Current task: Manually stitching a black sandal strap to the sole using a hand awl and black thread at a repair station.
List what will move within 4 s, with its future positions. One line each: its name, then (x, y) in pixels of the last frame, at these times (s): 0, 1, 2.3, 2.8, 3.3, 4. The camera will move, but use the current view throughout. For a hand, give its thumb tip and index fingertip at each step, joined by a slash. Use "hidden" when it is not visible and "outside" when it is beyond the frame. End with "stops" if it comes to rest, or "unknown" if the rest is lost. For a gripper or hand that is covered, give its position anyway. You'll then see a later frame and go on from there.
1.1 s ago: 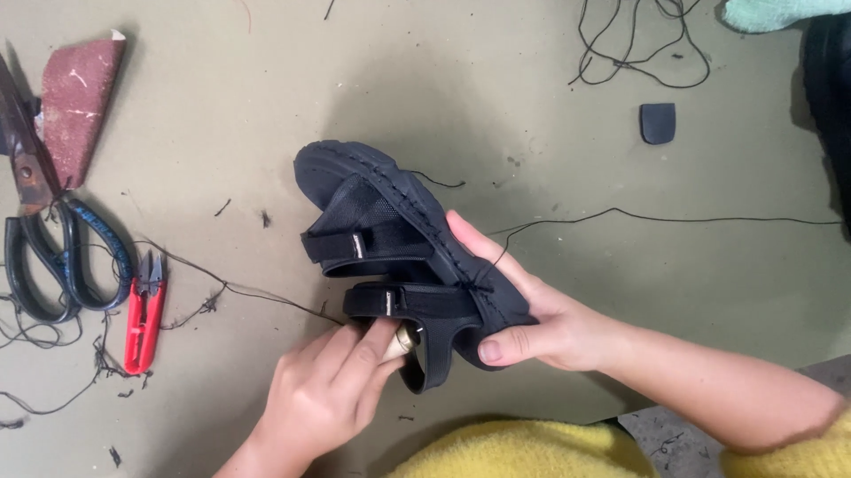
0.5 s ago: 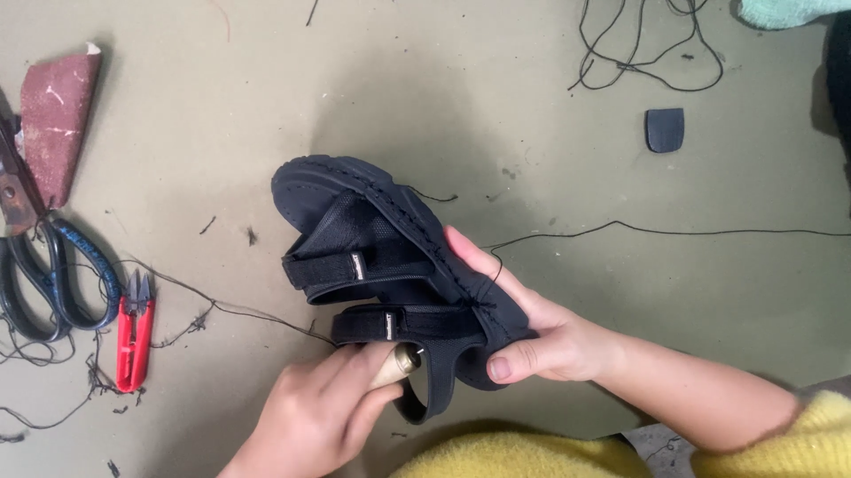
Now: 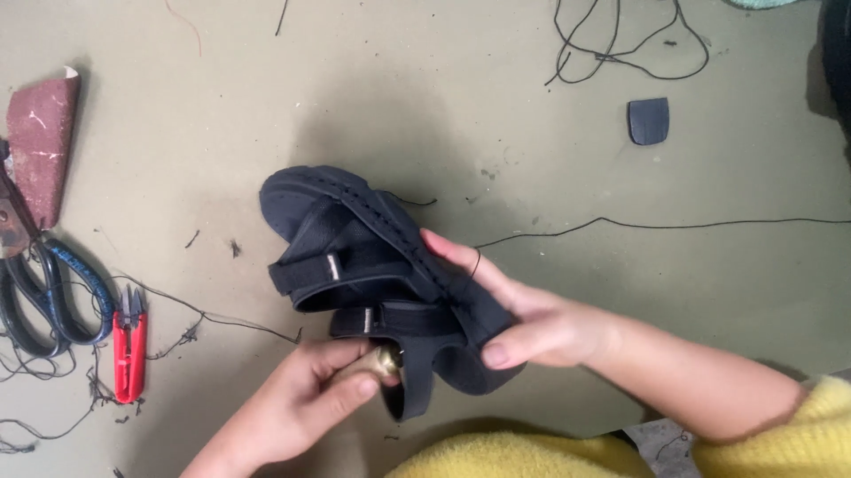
black strap sandal: (383, 279) (391, 306) (389, 326) (387, 331) (368, 304) (299, 219)
wooden-handled awl: (376, 362) (390, 393) (406, 395) (407, 395) (385, 377) (327, 292)
long black stitching thread: (602, 219) (602, 219) (602, 219) (602, 219) (602, 219) (579, 201)
left hand: (374, 381)/(396, 385) (397, 410)/(379, 388) (415, 421)/(394, 401) (421, 408)/(427, 429) (386, 388)/(366, 386) (344, 300)/(325, 325)
right hand: (485, 361)/(424, 239) (477, 417)/(409, 327) (464, 416)/(410, 344) (464, 424)/(399, 335) (434, 426)/(376, 274) (544, 165)/(535, 206)

